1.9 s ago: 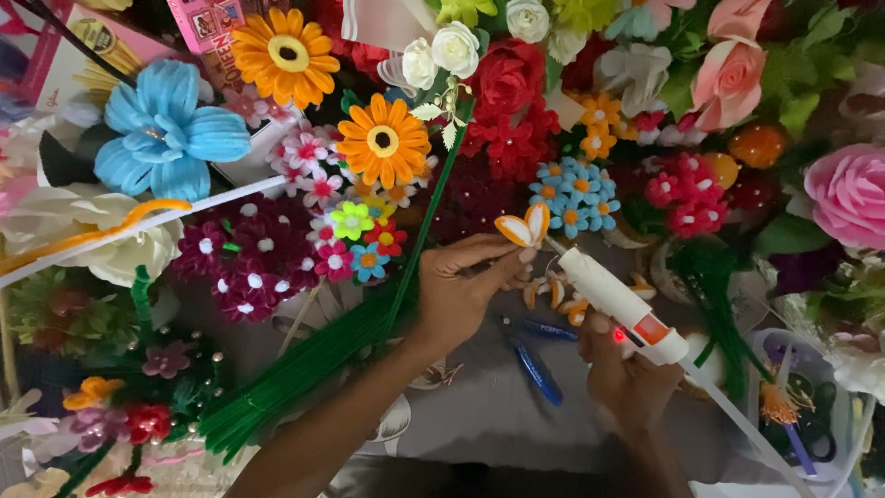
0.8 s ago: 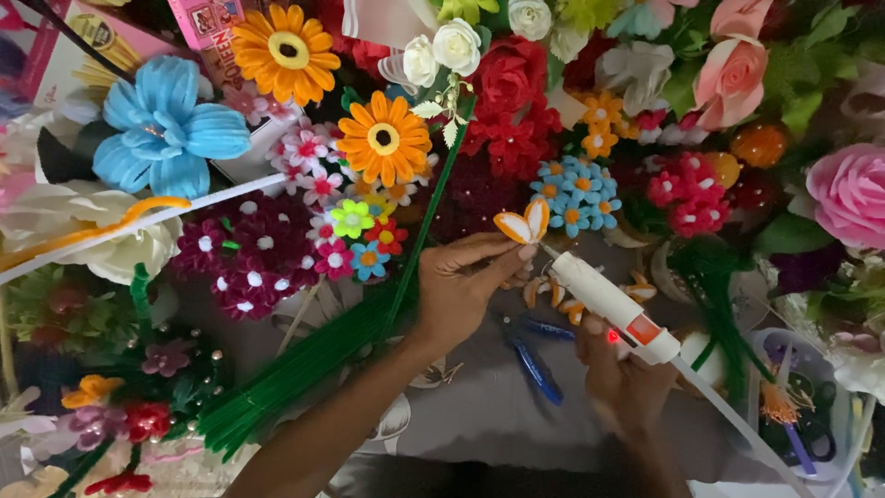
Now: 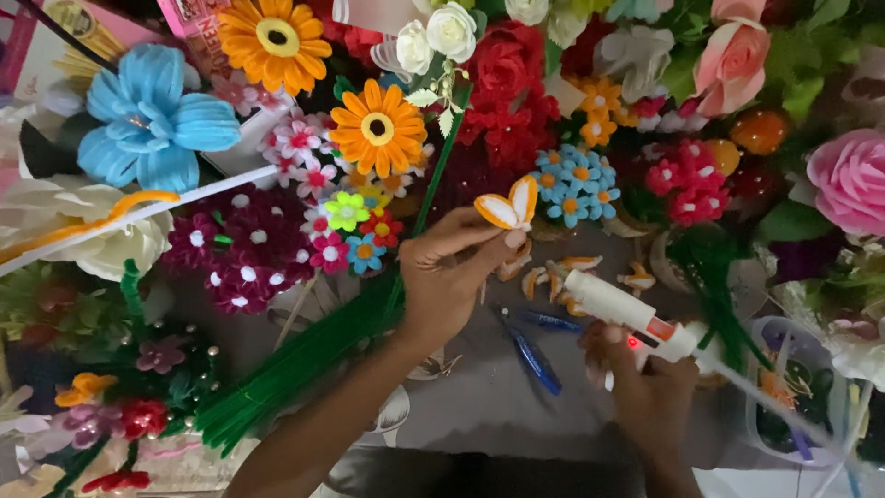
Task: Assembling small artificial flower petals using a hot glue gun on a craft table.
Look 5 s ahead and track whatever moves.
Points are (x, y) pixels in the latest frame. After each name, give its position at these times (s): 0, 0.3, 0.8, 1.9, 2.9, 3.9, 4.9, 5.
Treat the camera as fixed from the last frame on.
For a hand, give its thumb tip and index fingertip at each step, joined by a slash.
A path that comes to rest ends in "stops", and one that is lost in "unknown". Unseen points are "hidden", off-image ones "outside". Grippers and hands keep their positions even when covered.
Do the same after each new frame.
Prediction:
white hot glue gun: (629, 318) (562, 349) (564, 354) (558, 360) stops
joined pair of orange-and-white petals: (509, 208) (512, 210) (521, 216) (529, 224) (537, 231) (506, 215) (511, 192) (511, 191)
single orange-and-white petal: hidden hidden hidden hidden (601, 252) (542, 239) (517, 259) (516, 262)
left hand: (514, 241)/(511, 217) (519, 242)/(514, 219) (525, 248)/(521, 224) (532, 255)/(534, 236) (530, 245)/(549, 250) (517, 239)/(516, 228) (516, 217)/(514, 205) (516, 215)/(515, 201)
right hand: (614, 322)/(593, 350) (542, 360)/(531, 388) (544, 359)/(538, 407) (589, 332)/(598, 361) (590, 262)/(594, 253) (527, 254)/(531, 251) (529, 263)/(518, 261) (528, 267)/(517, 267)

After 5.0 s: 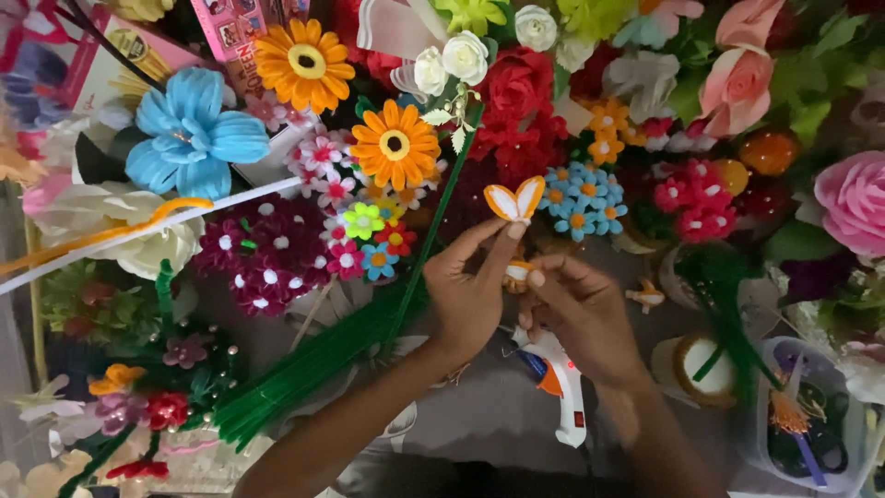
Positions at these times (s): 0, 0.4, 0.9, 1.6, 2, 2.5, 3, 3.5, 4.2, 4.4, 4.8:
joined pair of orange-and-white petals: (514, 202) (522, 208) (519, 209) (516, 213) (515, 211) (509, 214) (521, 223) (533, 229) (540, 234) stops
single orange-and-white petal: (520, 271) (522, 282) (520, 286) (522, 287) (529, 279) (528, 282) (581, 253) (574, 248) stops
left hand: (518, 225)/(518, 211) (524, 231)/(526, 219) (520, 235)/(519, 222) (521, 241)/(520, 229) (519, 237)/(520, 229) (515, 239)/(516, 230) (528, 242)/(526, 236) (544, 249)/(542, 237) (549, 256)/(547, 244) stops
right hand: (532, 277)/(521, 276) (534, 285)/(522, 285) (528, 293)/(522, 292) (531, 291)/(525, 290) (530, 295)/(530, 284) (509, 306)/(519, 284) (564, 267)/(572, 257) (559, 262)/(571, 258) (554, 255)/(565, 252) (559, 259)/(570, 256) (558, 258)/(568, 260)

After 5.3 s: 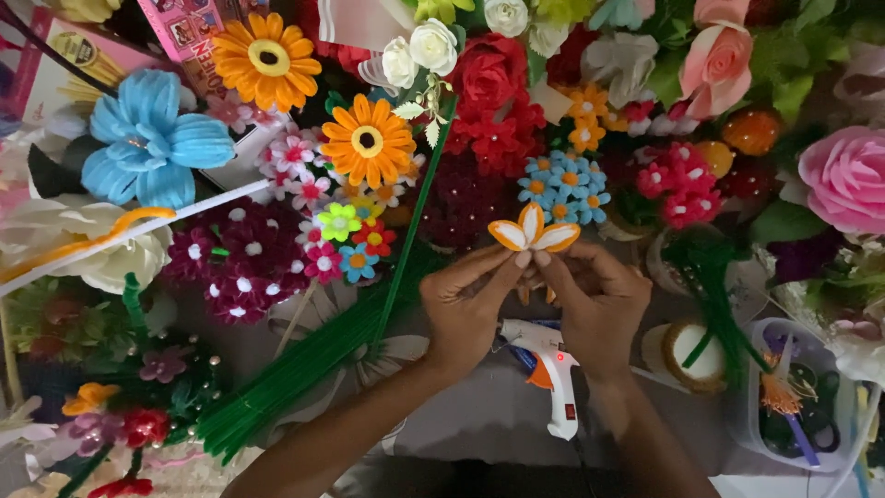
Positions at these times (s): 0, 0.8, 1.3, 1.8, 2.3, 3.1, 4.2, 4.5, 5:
left hand: (528, 253)/(527, 239) (536, 262)/(533, 250) (537, 262)/(532, 249) (539, 266)/(531, 249) (534, 263)/(531, 248) (533, 259)/(527, 247) (531, 260)/(525, 257) (528, 254)/(523, 279) (525, 256)/(521, 249)

